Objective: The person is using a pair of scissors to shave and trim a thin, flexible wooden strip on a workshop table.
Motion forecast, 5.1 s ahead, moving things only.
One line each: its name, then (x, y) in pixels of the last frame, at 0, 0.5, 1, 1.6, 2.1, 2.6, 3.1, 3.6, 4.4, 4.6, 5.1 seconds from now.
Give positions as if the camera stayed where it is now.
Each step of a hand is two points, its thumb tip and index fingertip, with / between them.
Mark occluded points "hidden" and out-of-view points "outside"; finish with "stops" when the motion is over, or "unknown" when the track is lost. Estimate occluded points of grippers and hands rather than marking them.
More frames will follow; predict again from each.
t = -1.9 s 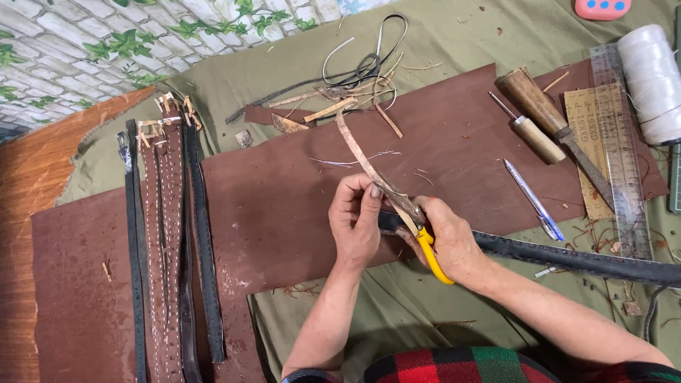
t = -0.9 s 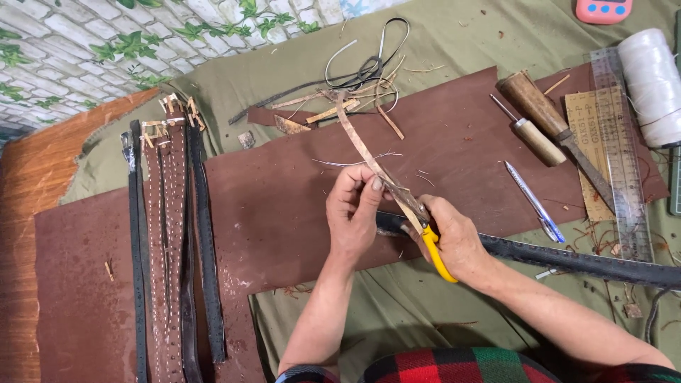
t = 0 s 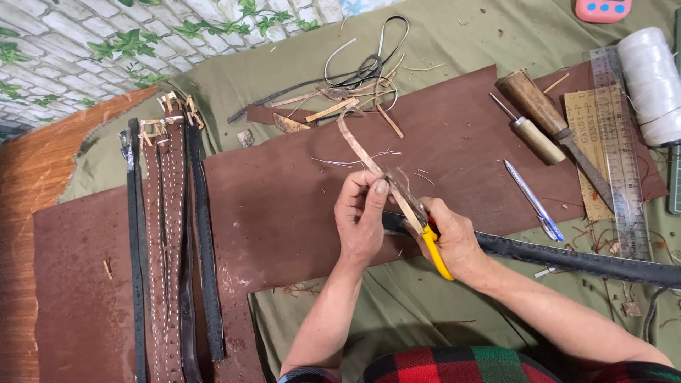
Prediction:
scissors with yellow and red handles: (420, 218) (479, 165) (437, 186) (420, 201) (434, 209) (487, 200) (635, 206) outside outside outside (680, 218)
thin flexible wooden strip: (362, 153) (335, 162) (337, 168) (321, 191) (330, 199) (370, 190) (473, 167) (657, 162) outside hidden hidden
black leather strap: (537, 254) (537, 254) (537, 254) (537, 254) (537, 254) (500, 241) (508, 245) (504, 253) (521, 288) (489, 295) (368, 287)
left hand: (383, 182)/(385, 186) (345, 172)/(347, 173) (349, 181)/(349, 179) (297, 213)/(290, 218) (337, 229)/(334, 224) (353, 202)/(341, 207) (350, 203)/(337, 200) (323, 205)/(329, 195) (333, 220)/(323, 209) (294, 238)/(282, 238) (199, 338)/(187, 330)
right hand: (408, 233)/(410, 212) (451, 173)/(462, 159) (411, 209)/(417, 186) (407, 229)/(406, 206) (412, 238)/(414, 213) (446, 227)/(461, 204) (555, 217)/(584, 180) outside/(657, 189) outside outside outside/(671, 151)

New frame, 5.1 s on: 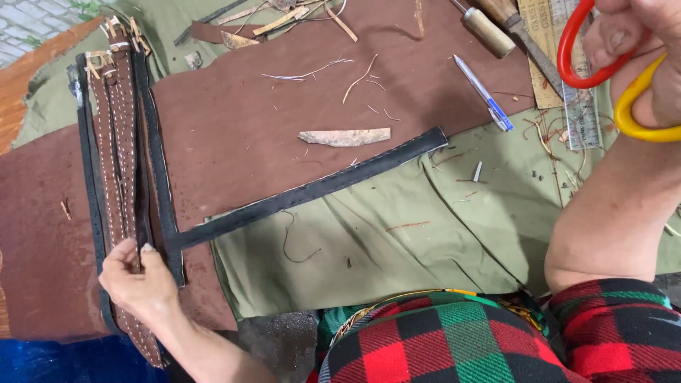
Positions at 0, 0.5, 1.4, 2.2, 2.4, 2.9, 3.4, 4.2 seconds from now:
scissors with yellow and red handles: (617, 74) (611, 73) outside outside outside (456, 13) (459, 28) (449, 41)
thin flexible wooden strip: hidden hidden outside outside (366, 1) (357, 35) (352, 31) (328, 35)
black leather strap: (314, 189) (319, 187) (282, 163) (295, 148) stops
left hand: (144, 252)/(130, 242) (408, 161)/(399, 146) (363, 115)/(363, 94) (328, 45)/(329, 49) (335, 25)/(325, 3) (372, 34)/(385, 23) (352, 20)/(371, 27) (356, 23)/(376, 18)
right hand: outside/(609, 0) outside/(599, 2) outside (452, 21)/outside (440, 27)/(445, 5) (417, 61)/(427, 31) (460, 56)/(465, 19) (410, 65)/(401, 61)

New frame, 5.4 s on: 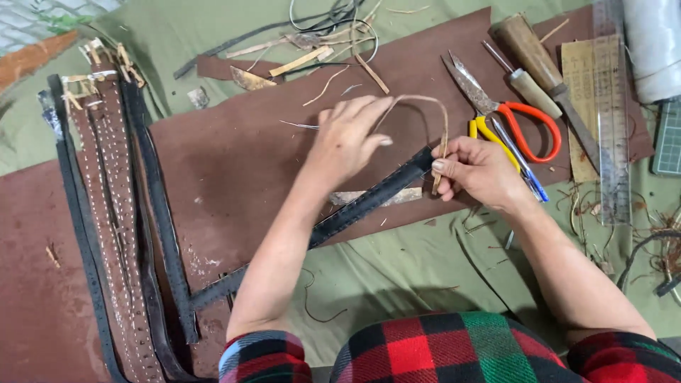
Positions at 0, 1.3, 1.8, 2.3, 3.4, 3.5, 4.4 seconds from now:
scissors with yellow and red handles: (488, 107) (488, 107) (488, 107) (486, 107) (445, 174) (439, 178) (435, 154)
thin flexible wooden strip: (431, 101) (387, 76) (340, 67) (331, 73) (313, 75) (310, 74) (341, 74)
left hand: (387, 141)/(391, 101) (406, 138)/(409, 127) (371, 114)/(370, 91) (374, 116)/(359, 85) (364, 133)/(334, 84) (362, 131)/(331, 84) (390, 158)/(393, 125)
right hand: (434, 165)/(433, 157) (399, 177)/(402, 176) (505, 146)/(514, 121) (499, 153)/(507, 107) (430, 210)/(434, 159) (425, 215)/(433, 162) (417, 194)/(412, 163)

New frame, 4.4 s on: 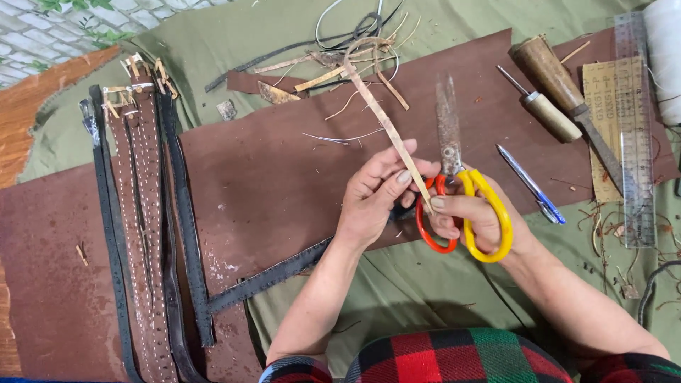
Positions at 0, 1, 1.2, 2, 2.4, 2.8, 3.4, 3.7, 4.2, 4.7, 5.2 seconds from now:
scissors with yellow and red handles: (453, 170) (426, 199) (417, 206) (419, 205) (414, 205) (417, 206) (451, 178) (443, 173) (412, 202) stops
thin flexible wooden strip: (364, 91) (316, 88) (310, 88) (319, 87) (319, 94) (321, 93) (327, 96) (348, 80) (302, 101) (302, 97) (307, 97)
left hand: (409, 173)/(412, 140) (379, 157)/(374, 141) (376, 156)/(372, 143) (382, 163)/(378, 150) (378, 162)/(375, 148) (380, 165)/(376, 152) (389, 169)/(383, 156) (398, 175)/(397, 163) (371, 160)/(367, 148) (368, 162)/(365, 149) (369, 165)/(365, 153)
right hand: (434, 208)/(430, 178) (403, 236)/(424, 182) (400, 242)/(420, 190) (399, 230)/(417, 187) (393, 242)/(416, 188) (400, 231)/(416, 191) (423, 208)/(430, 170) (418, 206)/(420, 172) (394, 239)/(412, 186) (389, 242)/(411, 188) (391, 236)/(410, 192)

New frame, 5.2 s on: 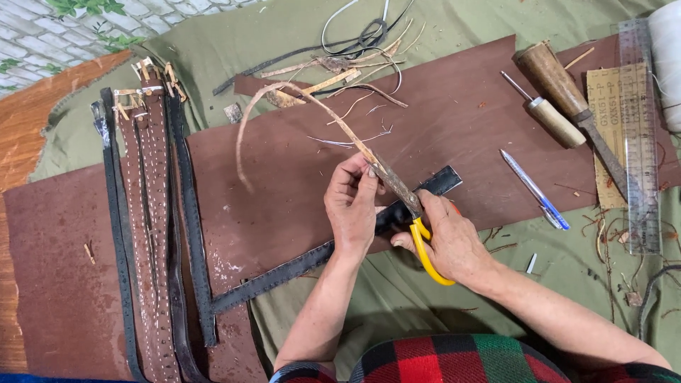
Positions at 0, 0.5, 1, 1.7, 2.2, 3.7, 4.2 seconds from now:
right hand: (394, 238)/(414, 195) (398, 229)/(414, 194) (390, 243)/(413, 195) (393, 238)/(414, 196) (392, 240)/(414, 198) (402, 224)/(413, 198) (389, 247)/(414, 198)

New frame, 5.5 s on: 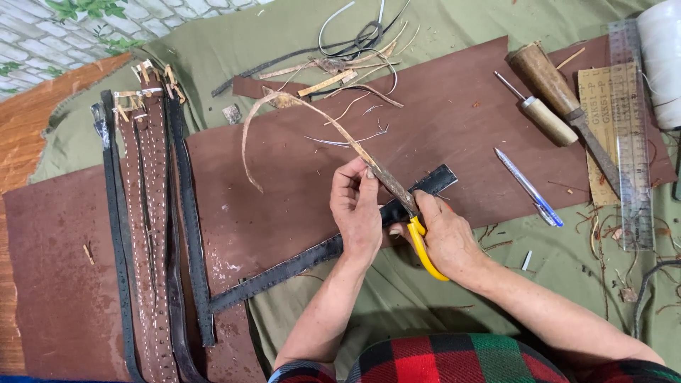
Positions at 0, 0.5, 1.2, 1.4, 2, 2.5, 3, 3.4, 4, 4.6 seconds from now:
left hand: (373, 170)/(369, 162) (375, 172)/(372, 164) (378, 175)/(372, 167) (379, 173)/(375, 166) (376, 169)/(376, 169) (375, 169)/(375, 170) (373, 170)/(374, 170) (380, 172)/(380, 173) (374, 166)/(374, 166) (379, 170)/(380, 174)

